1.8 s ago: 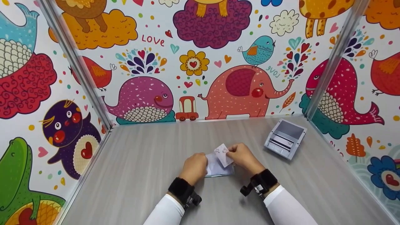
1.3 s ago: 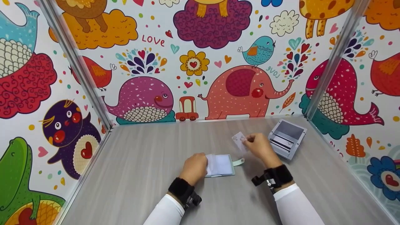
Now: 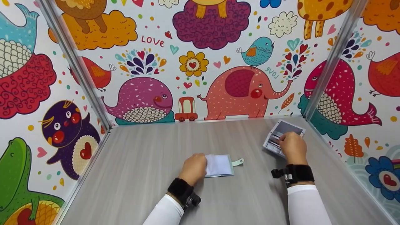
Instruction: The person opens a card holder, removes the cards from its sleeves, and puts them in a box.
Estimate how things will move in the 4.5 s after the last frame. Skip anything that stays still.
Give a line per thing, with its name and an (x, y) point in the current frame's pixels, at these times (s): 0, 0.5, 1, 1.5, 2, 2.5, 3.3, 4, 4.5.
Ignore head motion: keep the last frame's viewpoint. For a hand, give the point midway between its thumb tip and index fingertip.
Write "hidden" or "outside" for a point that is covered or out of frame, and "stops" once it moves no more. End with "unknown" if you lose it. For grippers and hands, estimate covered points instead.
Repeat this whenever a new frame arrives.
white patterned card: (277, 139) (274, 141) (273, 143) (271, 144) (278, 148) stops
right hand: (280, 145) (279, 148) (280, 149) (274, 149) (250, 145) (225, 160) (224, 164) (225, 164) (221, 164)

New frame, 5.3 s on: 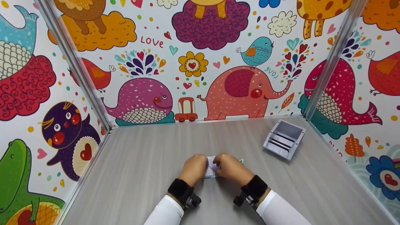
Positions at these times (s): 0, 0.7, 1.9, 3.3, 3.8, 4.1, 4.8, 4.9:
white patterned card: hidden (209, 167) (210, 166) (212, 165) (214, 164) (214, 164) (222, 158) (224, 157)
right hand: (216, 170) (225, 160) (217, 165) (217, 167) (218, 166) (216, 168) (225, 162) (228, 160)

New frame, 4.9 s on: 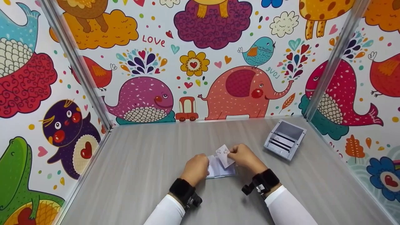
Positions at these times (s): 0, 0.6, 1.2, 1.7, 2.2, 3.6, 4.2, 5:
white patterned card: (224, 156) (246, 139) (279, 131) (286, 137) (279, 141) (274, 144) (280, 149) (280, 149)
right hand: (228, 160) (251, 144) (282, 136) (290, 142) (283, 148) (278, 150) (246, 147) (226, 168)

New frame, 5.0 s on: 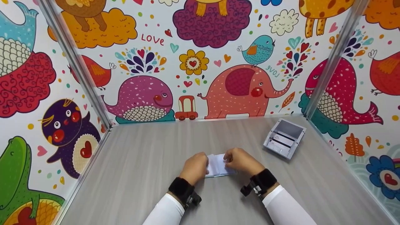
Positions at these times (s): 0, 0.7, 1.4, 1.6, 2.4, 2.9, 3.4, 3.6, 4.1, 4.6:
right hand: (226, 167) (228, 168) (228, 168) (227, 167) (214, 171) (218, 168) (223, 164) (225, 162) (228, 164) (223, 164)

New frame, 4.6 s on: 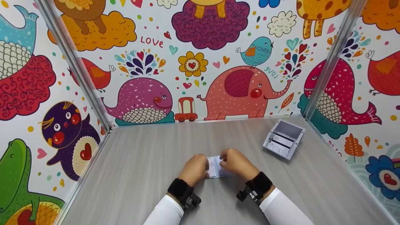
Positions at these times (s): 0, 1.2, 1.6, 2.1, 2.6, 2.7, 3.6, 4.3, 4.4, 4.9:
white patterned card: (212, 167) (211, 166) (211, 167) (211, 166) (212, 165) (212, 165) (215, 163) (239, 142) (246, 137) (273, 134)
right hand: (223, 165) (219, 167) (217, 167) (216, 166) (217, 165) (217, 165) (220, 165) (244, 145) (251, 141) (275, 136)

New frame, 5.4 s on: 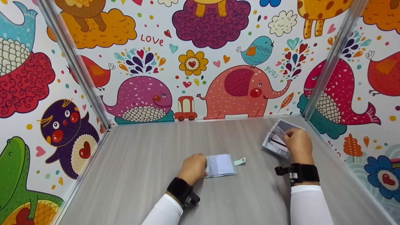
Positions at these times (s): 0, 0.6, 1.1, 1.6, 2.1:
white patterned card: (280, 135) (276, 139) (273, 140) (272, 142) (270, 143)
right hand: (284, 139) (281, 145) (279, 150) (276, 150) (275, 151)

